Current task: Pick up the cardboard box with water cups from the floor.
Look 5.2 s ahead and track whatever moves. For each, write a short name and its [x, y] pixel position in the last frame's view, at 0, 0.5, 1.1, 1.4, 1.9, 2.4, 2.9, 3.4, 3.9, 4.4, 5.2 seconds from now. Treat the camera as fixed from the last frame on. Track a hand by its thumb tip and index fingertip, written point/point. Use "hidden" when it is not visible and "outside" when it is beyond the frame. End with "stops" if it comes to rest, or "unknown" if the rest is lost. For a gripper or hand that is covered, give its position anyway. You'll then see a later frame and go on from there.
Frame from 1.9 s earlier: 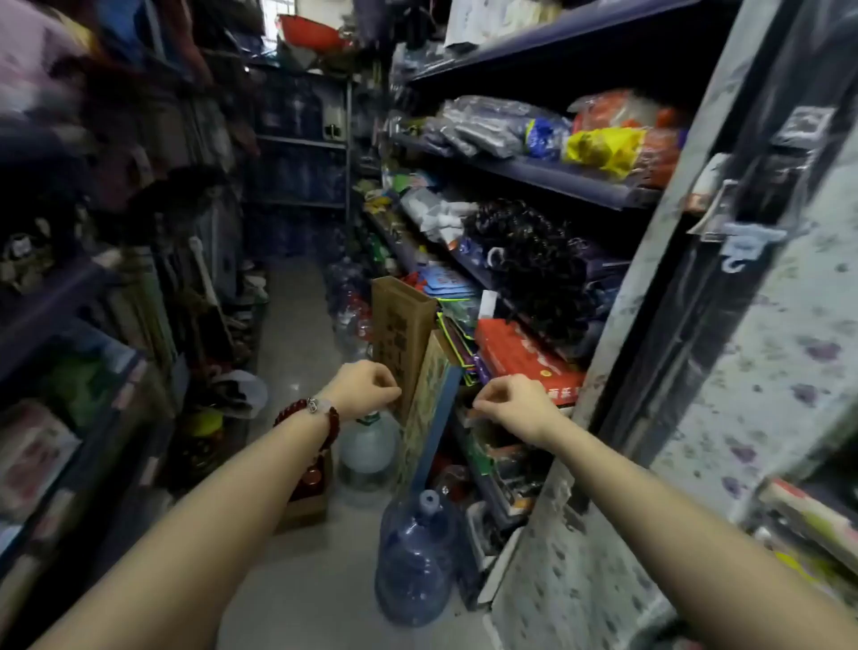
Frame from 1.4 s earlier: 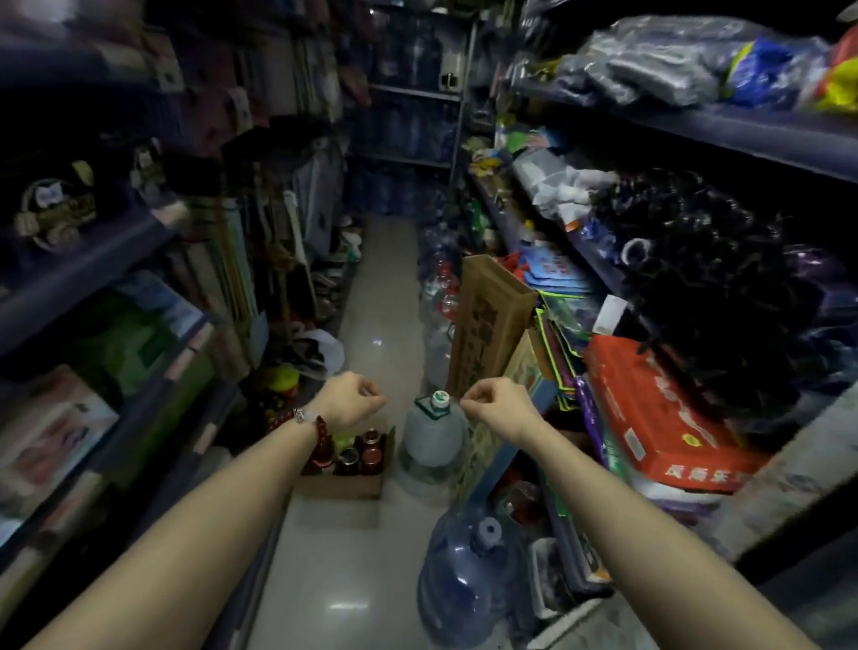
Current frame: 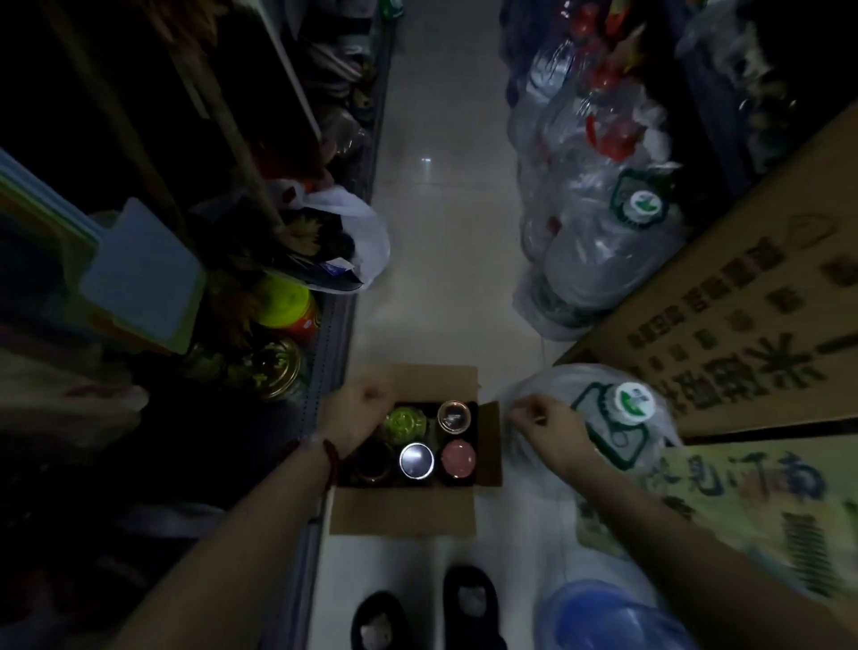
open cardboard box: [409, 452] [409, 452] [410, 450] [412, 453] [411, 473] [411, 453] [473, 524] outside outside outside hidden
left hand: [394, 397]/[391, 408] [355, 424]/[328, 409] [338, 427]/[320, 424] [344, 424]/[336, 423] [325, 439]/[325, 441] [295, 401]/[298, 400] [367, 404]/[362, 401] outside unknown
right hand: [511, 412]/[517, 410] [480, 438]/[500, 421] [473, 430]/[490, 418] [474, 432]/[493, 413] [484, 441]/[491, 424] [525, 436]/[538, 414] outside/[850, 646] unknown

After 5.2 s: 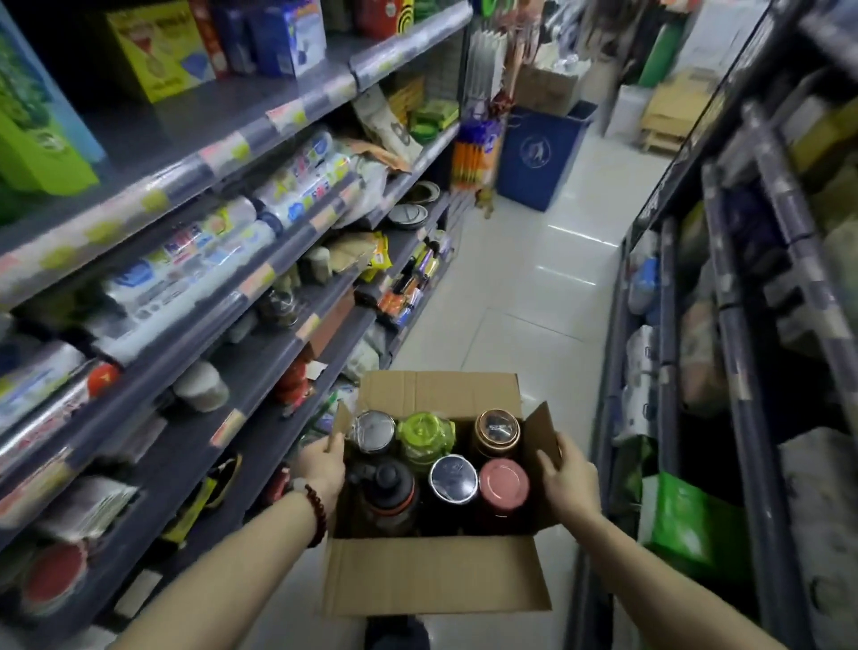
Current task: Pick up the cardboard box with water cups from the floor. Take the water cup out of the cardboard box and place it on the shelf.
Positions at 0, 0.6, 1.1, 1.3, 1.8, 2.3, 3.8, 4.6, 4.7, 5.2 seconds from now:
open cardboard box: [438, 492] [465, 337] [435, 333] [412, 370] [360, 505] outside outside outside stops
clear glass bottle with silver lid: [373, 432] [373, 432] [373, 432] [373, 432] [373, 432] [373, 432] [373, 432] [373, 432] [373, 432] outside
green and grey sports bottle: [426, 437] [426, 437] [426, 437] [426, 437] [426, 437] [426, 437] [426, 437] [426, 437] [426, 437] outside
left hand: [337, 432]/[348, 457] [382, 318]/[385, 334] [354, 371]/[352, 384] [333, 427]/[335, 438] outside outside outside outside outside outside
right hand: [539, 453]/[545, 437] [530, 304]/[531, 296] [462, 282]/[455, 274] [429, 306]/[418, 298] [305, 426]/[282, 422] [274, 620]/[246, 634] outside outside outside outside

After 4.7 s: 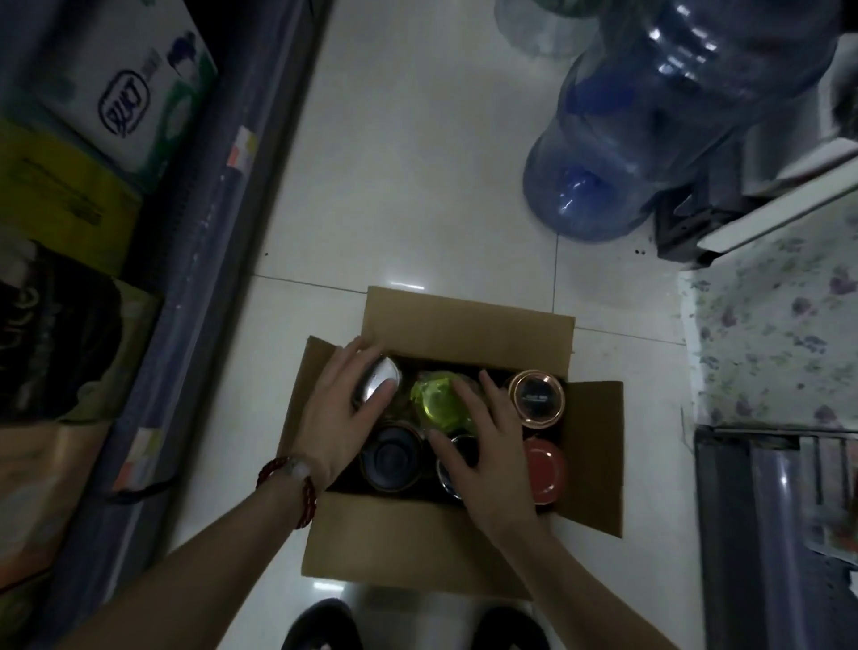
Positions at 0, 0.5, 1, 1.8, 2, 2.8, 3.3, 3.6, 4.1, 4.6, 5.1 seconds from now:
green and grey sports bottle: [440, 399] [446, 387] [457, 384] hidden hidden hidden hidden hidden hidden hidden hidden
left hand: [391, 380]/[383, 342] [405, 396]/[383, 335] [408, 396]/[377, 333] unknown
right hand: [432, 432]/[454, 374] [424, 404]/[452, 358] [432, 403]/[474, 347] unknown

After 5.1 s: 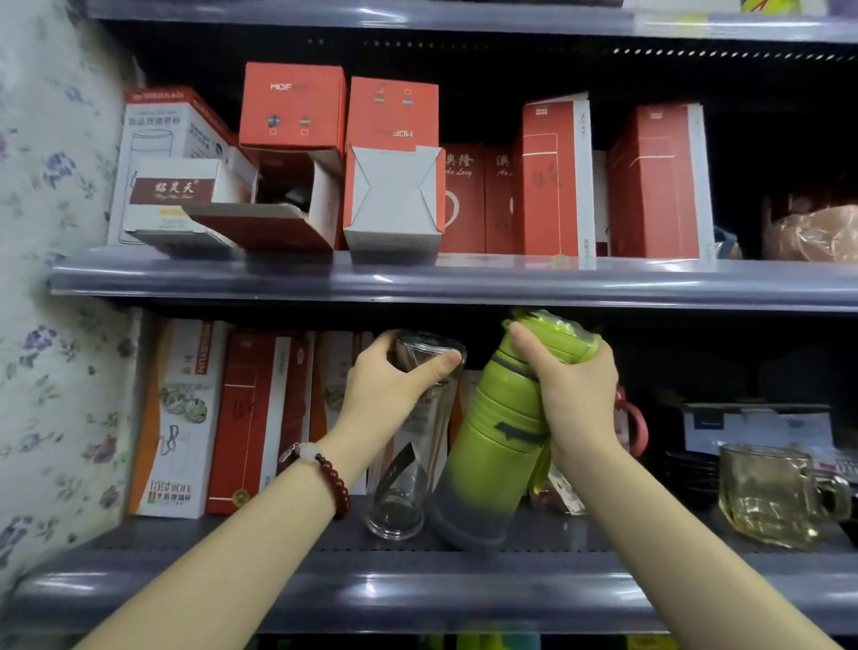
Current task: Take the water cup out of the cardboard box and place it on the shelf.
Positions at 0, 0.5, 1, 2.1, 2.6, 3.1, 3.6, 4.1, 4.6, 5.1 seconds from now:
clear glass bottle with silver lid: [412, 437] [391, 442] [378, 438] [383, 432] [387, 420] stops
green and grey sports bottle: [507, 429] [461, 435] [459, 425] [445, 425] stops
left hand: [463, 352]/[432, 338] [429, 358]/[404, 351] [413, 366]/[375, 342] [394, 408]/[355, 374] [357, 516]/[351, 495] outside unknown
right hand: [509, 326]/[553, 324] [433, 344]/[482, 321] [434, 341]/[500, 324] [442, 408]/[485, 364] [383, 529]/[385, 513] outside unknown

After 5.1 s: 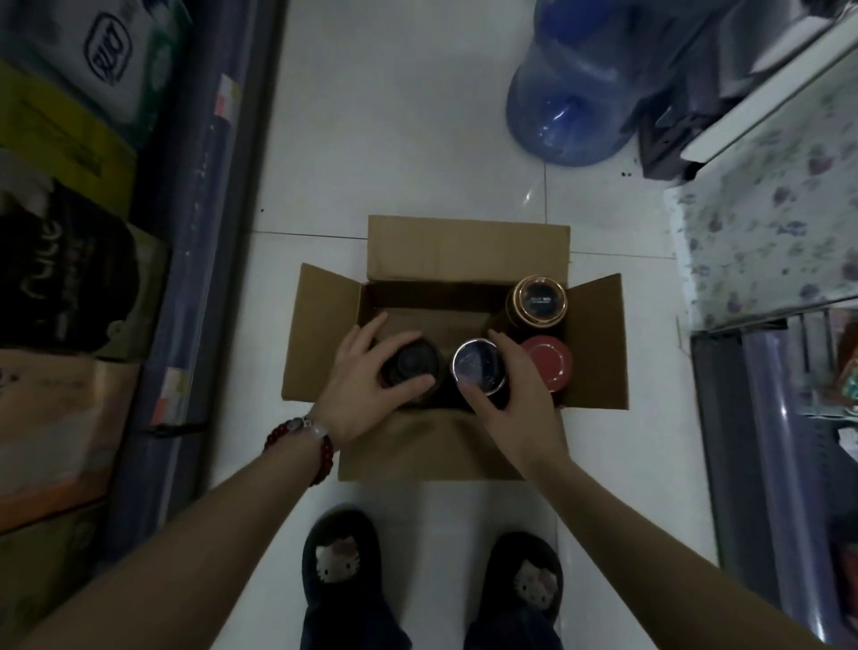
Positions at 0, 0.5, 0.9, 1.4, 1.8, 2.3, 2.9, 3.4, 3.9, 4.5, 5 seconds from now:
clear bottle with black and orange lid: [410, 366] [412, 351] [403, 334] hidden hidden hidden hidden hidden hidden hidden hidden
dark navy thermos: [479, 367] [473, 365] [497, 344] outside hidden hidden hidden hidden hidden hidden hidden
left hand: [427, 377]/[419, 330] [426, 352]/[419, 315] [417, 323]/[407, 288] unknown
right hand: [460, 384]/[489, 332] [447, 381]/[487, 327] [473, 343]/[522, 289] outside unknown

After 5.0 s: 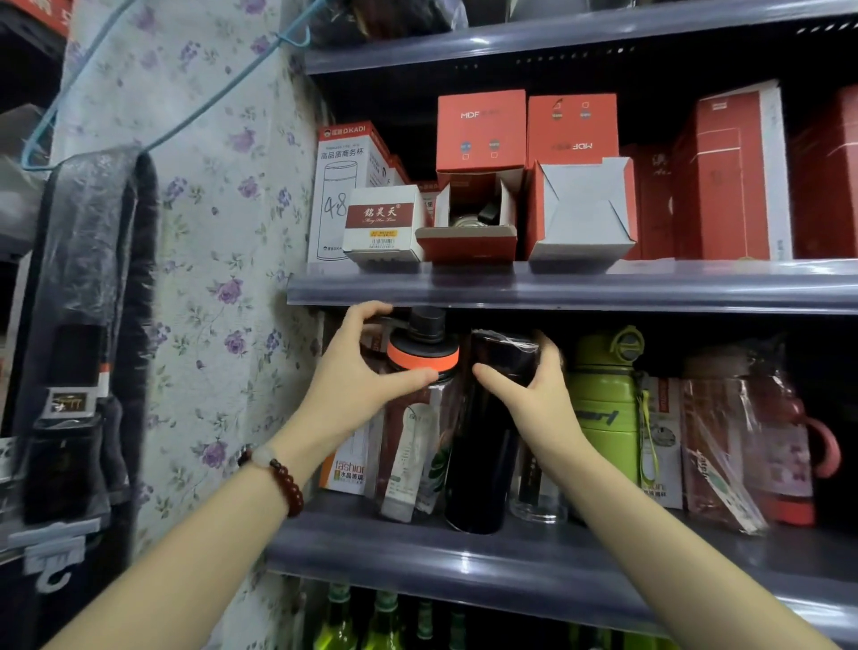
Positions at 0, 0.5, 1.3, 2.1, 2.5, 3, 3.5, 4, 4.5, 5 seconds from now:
clear bottle with black and orange lid: [414, 418] [411, 419] [397, 421] [392, 424] [392, 424] hidden hidden hidden hidden hidden
dark navy thermos: [487, 432] [482, 430] [467, 430] [464, 421] [464, 421] hidden hidden hidden hidden hidden
left hand: [437, 374]/[401, 305] [440, 454]/[382, 358] [429, 409]/[365, 364] [376, 447]/[351, 409] [251, 613]/[252, 581] unknown
right hand: [476, 368]/[517, 326] [462, 445]/[496, 380] [441, 434]/[486, 382] [438, 460]/[458, 415] [297, 622]/[294, 599] outside unknown

